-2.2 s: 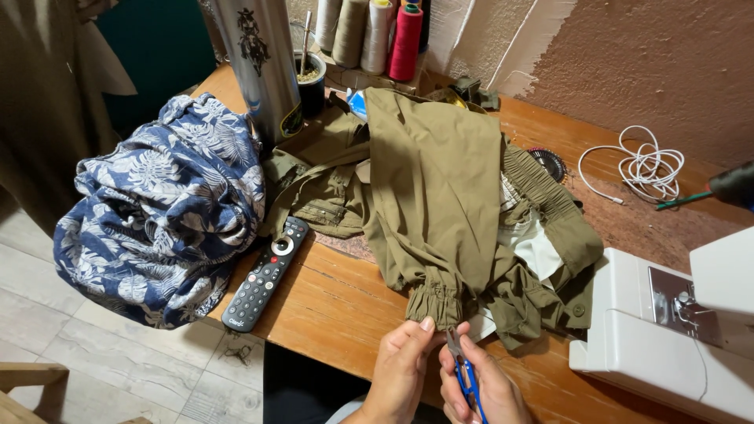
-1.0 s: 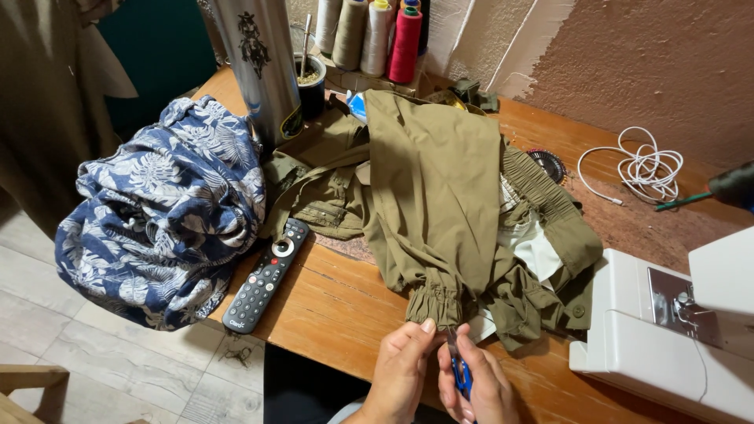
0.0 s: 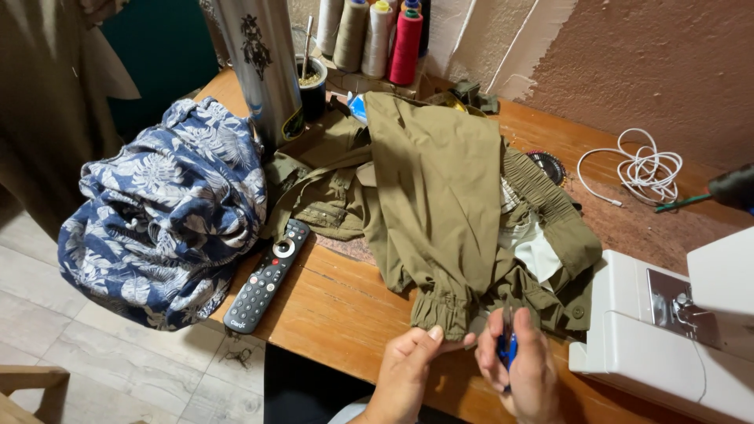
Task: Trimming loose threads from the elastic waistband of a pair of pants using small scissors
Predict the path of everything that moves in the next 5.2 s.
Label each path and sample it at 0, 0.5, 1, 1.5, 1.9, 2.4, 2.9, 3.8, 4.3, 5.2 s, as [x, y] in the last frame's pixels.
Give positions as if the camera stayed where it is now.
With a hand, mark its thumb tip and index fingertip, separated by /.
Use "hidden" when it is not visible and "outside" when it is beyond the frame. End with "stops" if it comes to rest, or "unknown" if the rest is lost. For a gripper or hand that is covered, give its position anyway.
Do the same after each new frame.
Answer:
blue-handled thread snips: [507, 343] [485, 343] [484, 343] [496, 340] [486, 348] [462, 378] [462, 372] [469, 364] [461, 373] [464, 373]
left hand: [441, 328]/[436, 357] [434, 322]/[438, 340] [437, 318]/[415, 346] [432, 320]/[433, 328] [427, 318]/[407, 339] [425, 316]/[408, 342] [425, 315]/[412, 340] [424, 316]/[414, 334] [424, 316]/[413, 340] [425, 316]/[411, 340]
right hand: [521, 319]/[488, 341] [450, 334]/[465, 321] [459, 326]/[463, 322] [476, 328]/[479, 324] [456, 339]/[474, 337] [462, 350]/[441, 372] [456, 338]/[444, 368] [469, 332]/[448, 358] [456, 337]/[437, 371] [457, 337]/[443, 368]

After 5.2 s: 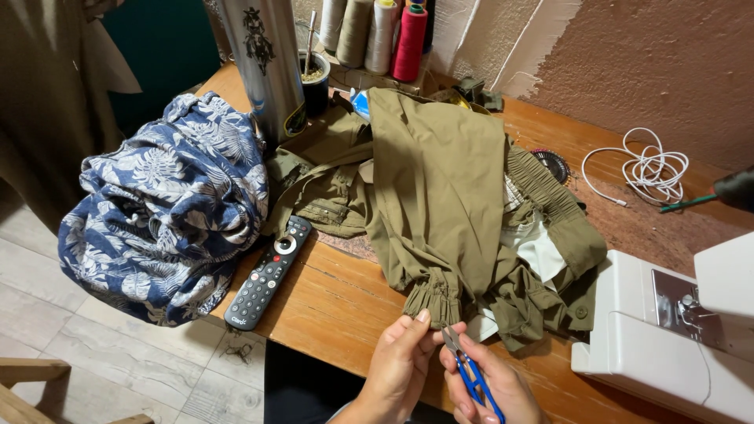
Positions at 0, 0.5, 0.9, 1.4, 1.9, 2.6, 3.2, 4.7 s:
left hand: [428, 313]/[414, 337] [426, 311]/[416, 337] [425, 311]/[415, 338] [430, 315]/[419, 339] [430, 315]/[418, 339] [433, 315]/[416, 340] [430, 314]/[420, 340] [434, 318]/[437, 349]

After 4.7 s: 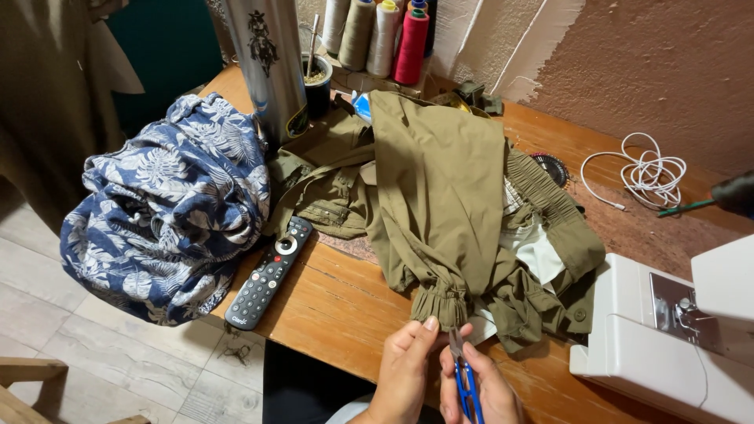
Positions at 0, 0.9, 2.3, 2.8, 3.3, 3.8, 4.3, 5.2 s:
blue-handled thread snips: [463, 375] [465, 376] [462, 375] [462, 370] [494, 350] [483, 328] [490, 336] [484, 339]
left hand: [434, 320]/[437, 350] [437, 321]/[442, 354] [437, 318]/[436, 356] [439, 320]/[440, 356] [436, 321]/[431, 347] [424, 304]/[452, 315] [420, 305]/[419, 315] [442, 320]/[432, 325]
right hand: [466, 342]/[443, 368] [464, 340]/[444, 368] [462, 336]/[439, 362] [464, 336]/[438, 359] [463, 351]/[471, 345] [454, 320]/[466, 306] [467, 326]/[473, 320] [457, 329]/[468, 318]

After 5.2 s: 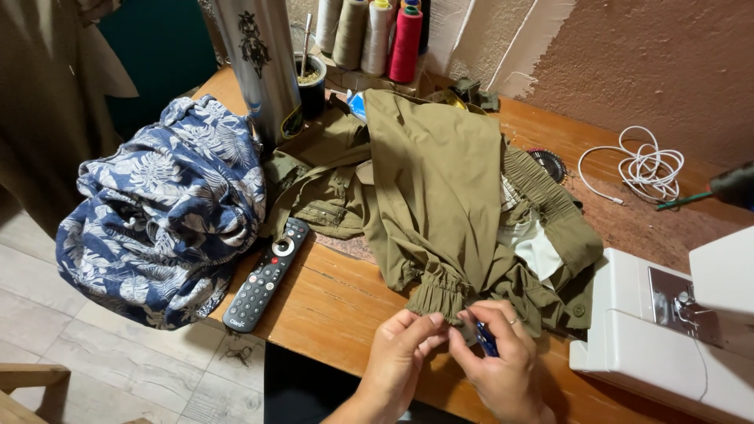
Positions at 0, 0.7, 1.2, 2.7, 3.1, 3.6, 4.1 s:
blue-handled thread snips: [483, 336] [495, 331] [497, 340] [462, 368] [463, 361] [465, 369] [467, 368]
left hand: [441, 317]/[431, 323] [435, 321]/[425, 327] [434, 320]/[411, 327] [437, 319]/[421, 331] [436, 319]/[427, 328] stops
right hand: [456, 326]/[467, 315] [474, 324]/[487, 312] [469, 338]/[476, 327] [463, 334]/[443, 362] [468, 327]/[441, 352] [464, 333]/[445, 361] [464, 330]/[446, 360]

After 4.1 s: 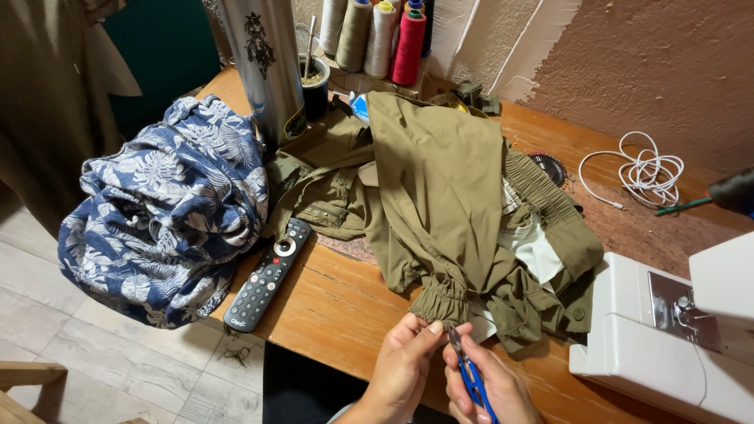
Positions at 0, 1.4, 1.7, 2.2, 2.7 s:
blue-handled thread snips: [468, 371] [483, 335] [494, 334] [493, 332] [514, 332]
left hand: [440, 323]/[429, 336] [440, 314]/[423, 335] [439, 315]/[431, 332] [435, 315]/[419, 336] [425, 314]/[411, 334]
right hand: [465, 333]/[447, 363] [454, 324]/[467, 312] [466, 321]/[475, 311] [468, 321]/[482, 309] [495, 316]/[498, 316]

